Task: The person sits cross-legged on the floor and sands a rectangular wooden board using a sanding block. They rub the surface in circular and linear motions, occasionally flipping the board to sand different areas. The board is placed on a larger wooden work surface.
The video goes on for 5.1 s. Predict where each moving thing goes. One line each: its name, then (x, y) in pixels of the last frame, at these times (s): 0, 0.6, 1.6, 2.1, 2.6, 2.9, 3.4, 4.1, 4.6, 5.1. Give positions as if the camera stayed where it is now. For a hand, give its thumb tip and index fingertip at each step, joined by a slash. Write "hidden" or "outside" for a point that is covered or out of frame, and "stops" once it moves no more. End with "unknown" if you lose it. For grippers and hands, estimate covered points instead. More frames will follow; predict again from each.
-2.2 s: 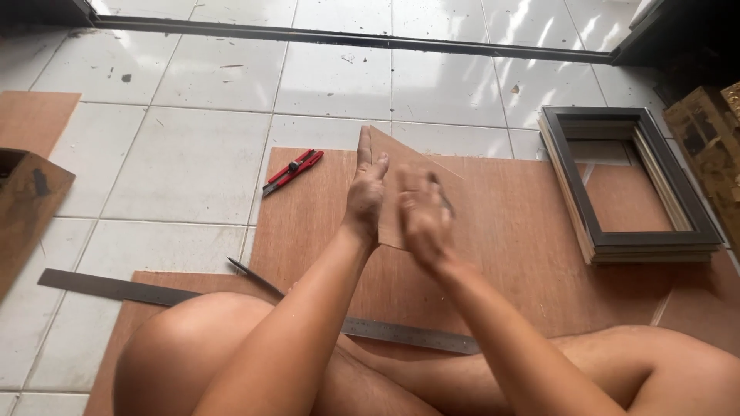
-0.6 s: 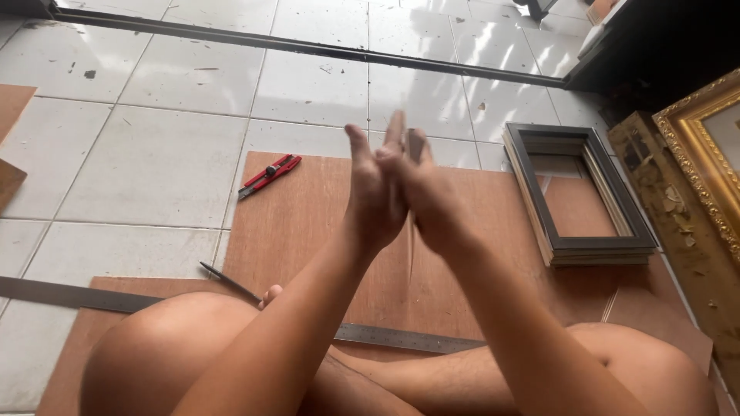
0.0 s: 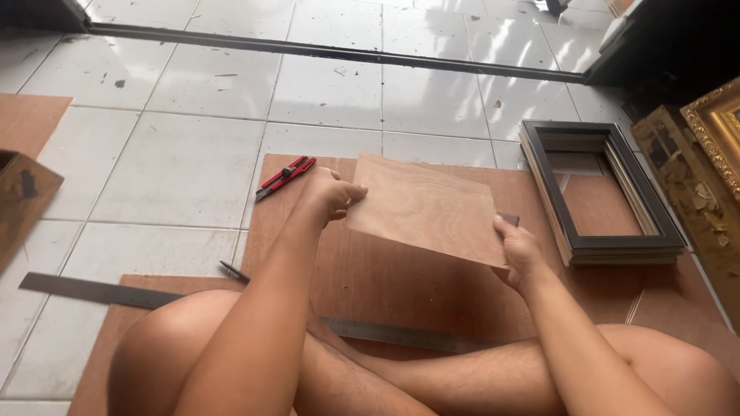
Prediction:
thin rectangular plywood board: (423, 211) (401, 203) (390, 227) (392, 227) (393, 224) (394, 228) (395, 222) (391, 221) stops
folded dark sandpaper: (508, 225) (479, 221) (458, 202) (472, 214) (471, 198) (473, 198) (474, 197) (472, 219) (493, 242) (476, 245)
left hand: (365, 198)/(340, 182) (358, 182)/(356, 178) (352, 217)/(329, 207) (351, 218)/(331, 209) (355, 217)/(334, 208) (354, 216)/(334, 208) (355, 214)/(335, 207) (353, 215)/(329, 205) (355, 216)/(334, 207) (426, 253)/(416, 209)
right hand: (493, 217)/(487, 221) (476, 241)/(472, 217) (435, 217)/(445, 199) (443, 224)/(454, 204) (452, 214)/(456, 193) (452, 206)/(454, 188) (451, 203)/(453, 187) (460, 234)/(449, 216) (481, 262)/(473, 242) (469, 260)/(465, 239)

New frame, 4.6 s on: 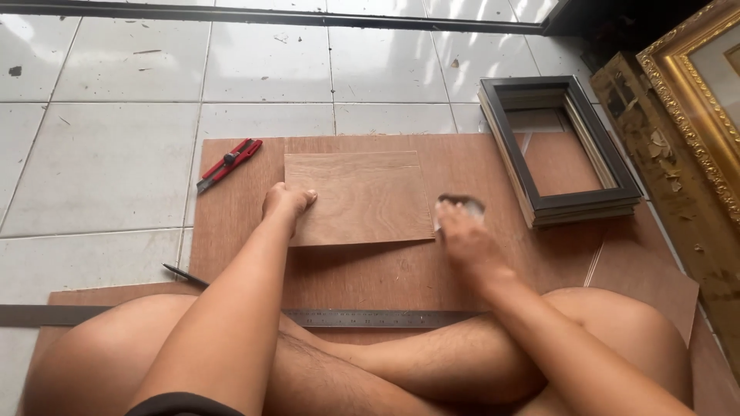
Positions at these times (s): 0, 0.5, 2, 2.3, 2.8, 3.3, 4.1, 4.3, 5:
folded dark sandpaper: (460, 211) (444, 216) (416, 183) hidden hidden hidden hidden hidden hidden
left hand: (318, 197)/(296, 190) (392, 230)/(379, 185) (394, 232)/(377, 186) stops
right hand: (449, 233)/(440, 213) (437, 231)/(432, 210) (408, 192)/(423, 188) (402, 194)/(420, 192) (403, 182)/(420, 182) (392, 187)/(410, 191) (399, 216)/(417, 216) (403, 189)/(423, 192) (392, 180)/(413, 181)

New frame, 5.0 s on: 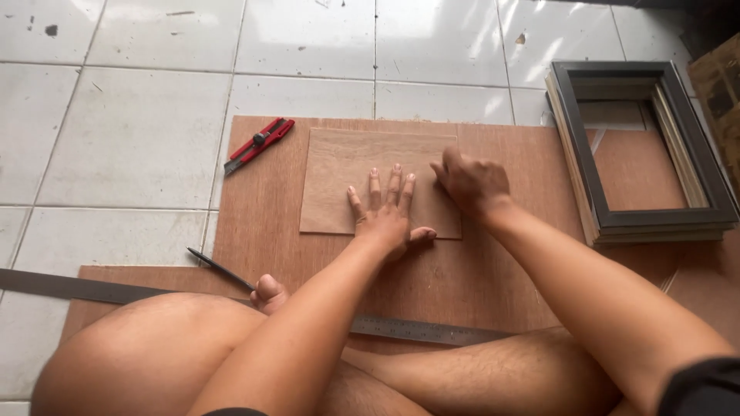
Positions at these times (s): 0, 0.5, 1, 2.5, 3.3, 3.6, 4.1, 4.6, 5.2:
left hand: (430, 235)/(411, 179) (429, 234)/(412, 179) (425, 236)/(413, 179) (419, 216)/(404, 188) (418, 222)/(407, 176) (420, 216)/(402, 179) (419, 209)/(402, 181) stops
right hand: (433, 174)/(456, 177) (429, 183)/(450, 185) (427, 215)/(450, 218) (429, 131)/(449, 136) (434, 132)/(448, 135) (422, 222)/(434, 221) (428, 193)/(444, 191) (435, 134)/(449, 142) (428, 129)/(440, 134)

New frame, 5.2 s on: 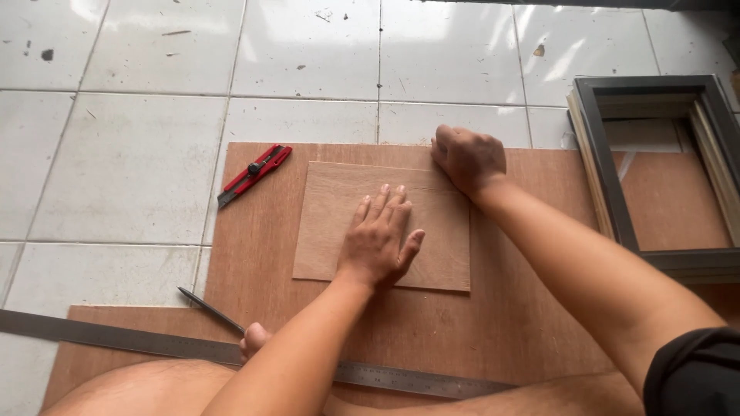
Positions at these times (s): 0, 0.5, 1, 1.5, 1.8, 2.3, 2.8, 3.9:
thin rectangular plywood board: (384, 224) (384, 223) (384, 227) (386, 230) (386, 230) (386, 230) (424, 226) (455, 262)
folded dark sandpaper: hidden hidden hidden (470, 251) (425, 246) (461, 220) (459, 225) (409, 219)
left hand: (425, 237)/(409, 208) (426, 240)/(405, 197) (425, 233)/(399, 187) (497, 281)/(441, 246) (423, 280)/(416, 244) (434, 254)/(450, 221) (353, 205)/(316, 202) (407, 195)/(391, 180)
right hand: (437, 150)/(449, 156) (430, 157)/(447, 160) (407, 280)/(426, 278) (479, 247)/(484, 220) (447, 261)/(466, 250) (444, 227)/(462, 216) (452, 246)/(450, 210) (389, 241)/(400, 197)

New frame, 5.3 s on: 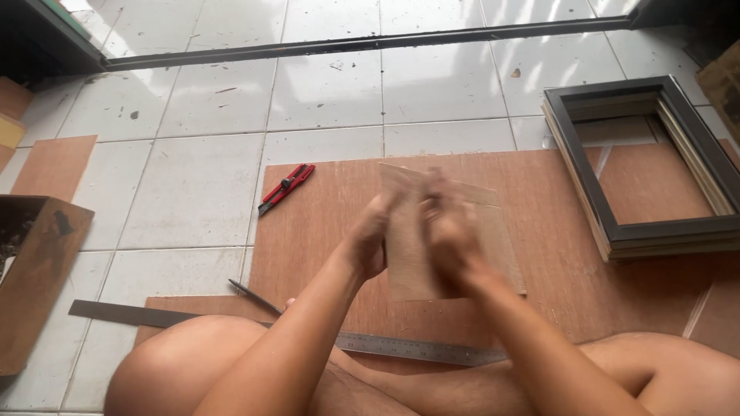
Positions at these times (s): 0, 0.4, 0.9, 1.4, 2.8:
thin rectangular plywood board: (449, 237) (444, 178) (407, 187) (417, 190) (431, 233)
folded dark sandpaper: (432, 208) (535, 173) (485, 209) (495, 174) (468, 184)
left hand: (427, 174)/(434, 174) (453, 202)/(474, 200) (362, 169)/(327, 127) (360, 147)/(377, 143) (397, 172)/(397, 170)
right hand: (427, 203)/(432, 173) (550, 164)/(535, 159) (467, 194)/(478, 191) (480, 198)/(496, 162) (463, 187)/(472, 182)

